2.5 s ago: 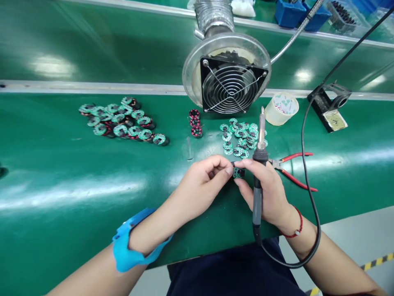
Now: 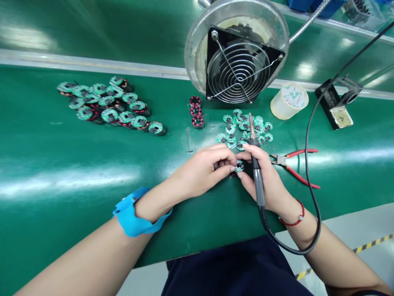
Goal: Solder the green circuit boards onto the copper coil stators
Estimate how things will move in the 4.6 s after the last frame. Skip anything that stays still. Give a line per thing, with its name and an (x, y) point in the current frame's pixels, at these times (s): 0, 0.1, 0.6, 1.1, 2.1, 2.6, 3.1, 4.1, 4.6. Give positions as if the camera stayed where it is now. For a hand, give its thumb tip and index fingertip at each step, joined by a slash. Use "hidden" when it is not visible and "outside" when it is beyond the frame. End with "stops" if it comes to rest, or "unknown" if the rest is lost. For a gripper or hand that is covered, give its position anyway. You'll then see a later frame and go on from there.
soldering iron: (257, 171) (261, 169) (257, 166) (255, 165) (298, 197) (292, 195) (291, 197) (263, 179) (255, 174)
right hand: (239, 174)/(242, 146) (239, 174)/(245, 146) (244, 167)/(238, 149) (242, 166)/(236, 149) (277, 191)/(270, 176) (269, 188)/(266, 177) (267, 189)/(263, 179) unknown

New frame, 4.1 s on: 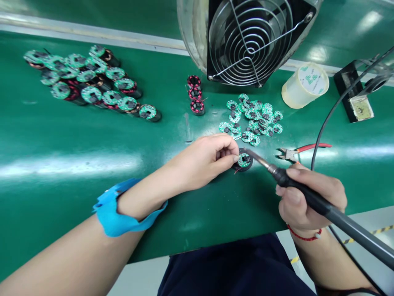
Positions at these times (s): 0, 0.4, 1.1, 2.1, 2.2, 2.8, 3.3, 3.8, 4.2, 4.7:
soldering iron: (273, 177) (263, 171) (269, 174) (324, 196) (324, 199) (319, 198) (295, 179) (256, 169) (257, 170) (259, 182)
left hand: (235, 156)/(233, 162) (236, 156)/(232, 162) (239, 161)/(238, 168) (229, 158)/(230, 168) (230, 159)/(230, 169) (229, 159)/(229, 167) (230, 159)/(229, 166) (235, 160)/(229, 163) (233, 161)/(231, 168) (239, 159)/(235, 167)

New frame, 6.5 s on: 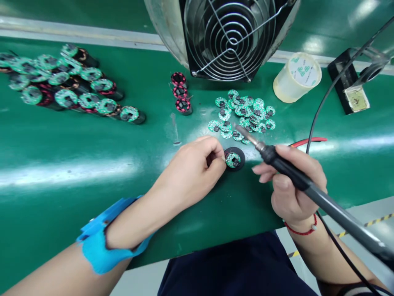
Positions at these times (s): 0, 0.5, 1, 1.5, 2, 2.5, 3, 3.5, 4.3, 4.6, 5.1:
soldering iron: hidden (251, 167) (266, 170) (276, 176) (267, 184) (273, 175) (274, 174) (276, 175) (265, 173) (270, 174) (260, 177)
green circuit board: (233, 160) (233, 160) (246, 159) (252, 166) (243, 169) (178, 128) (126, 102) stops
copper coil stator: (233, 164) (231, 163) (230, 160) (237, 163) (236, 169) (172, 126) (132, 108) stops
copper coil stator: (183, 106) (183, 106) (183, 106) (183, 106) (183, 106) (183, 106) (183, 106) (183, 106) (242, 164) (242, 163) (239, 170)
left hand: (218, 157)/(219, 166) (221, 158)/(221, 164) (239, 161)/(238, 158) (241, 160)/(247, 151) (246, 161)/(258, 158) (185, 127)/(190, 123) (146, 108)/(161, 103) (154, 108)/(156, 100) (240, 168)/(240, 167) (238, 164)/(230, 178) (228, 153)/(219, 166)

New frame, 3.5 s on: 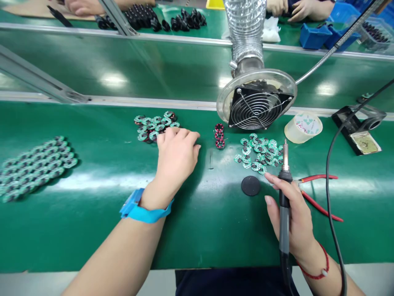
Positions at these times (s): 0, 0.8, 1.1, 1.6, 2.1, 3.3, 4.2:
soldering iron: (284, 202) (275, 199) (279, 200) (271, 202) (275, 200) (265, 190) (274, 198)
copper coil stator: (220, 144) (258, 190) (258, 189) (255, 194) (250, 194) (248, 182) (258, 194)
left hand: (201, 144)/(202, 139) (256, 193)/(256, 193) (254, 189)/(248, 200) (247, 180)/(240, 190) (250, 179)/(243, 189) (247, 184)/(253, 184) (255, 191)/(246, 198)
right hand: (267, 199)/(269, 179) (259, 197)/(260, 180) (259, 201)/(262, 184) (255, 201)/(253, 185) (256, 203)/(256, 182) (258, 192)/(254, 172) (254, 200)/(256, 185)

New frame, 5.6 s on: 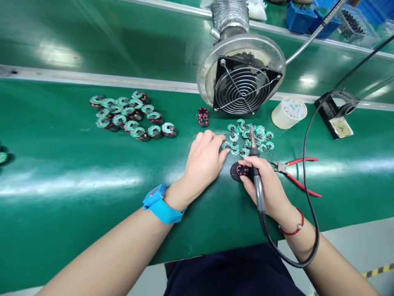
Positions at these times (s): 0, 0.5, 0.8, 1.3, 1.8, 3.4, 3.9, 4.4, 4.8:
soldering iron: (257, 176) (261, 182) (285, 170) (261, 177) (259, 171) (299, 200) (295, 194) (291, 188) (254, 178)
green circuit board: (226, 146) (240, 168) (261, 163) (240, 174) (242, 169) stops
left hand: (226, 148)/(225, 143) (244, 168)/(234, 168) (240, 175)/(247, 163) (233, 174)/(241, 167) (234, 166)/(237, 171) (235, 164)/(234, 169) (235, 164)/(235, 169) (235, 164)/(235, 169) (231, 165)/(231, 172)
right hand: (244, 176)/(241, 160) (242, 181)/(238, 165) (258, 171)/(270, 149) (244, 180)/(246, 157) (244, 174)/(244, 153) (271, 195)/(264, 181) unknown

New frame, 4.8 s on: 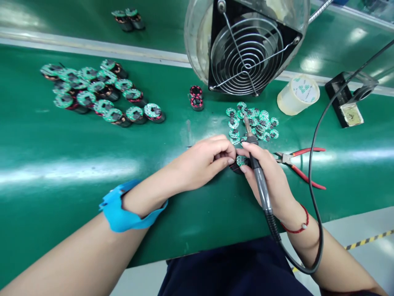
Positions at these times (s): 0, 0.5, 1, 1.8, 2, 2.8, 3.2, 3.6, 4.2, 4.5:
soldering iron: (258, 171) (261, 178) (264, 184) (314, 189) (312, 190) (313, 186) (259, 170) (257, 165) (263, 172) (266, 178)
left hand: (231, 156)/(231, 164) (238, 160)/(236, 166) (236, 156)/(234, 164) (234, 154)/(232, 162) (234, 154)/(232, 162) (234, 154)/(232, 162) (232, 154)/(231, 162) (234, 173)/(230, 174) (239, 163)/(238, 169) (238, 160)/(238, 167)
right hand: (244, 167)/(238, 145) (247, 172)/(243, 148) (249, 174)/(243, 154) (286, 185)/(274, 166) (285, 185)/(275, 170) (284, 180)/(285, 153) (244, 167)/(238, 145) (239, 168)/(237, 149) (241, 175)/(238, 153) (249, 173)/(242, 155)

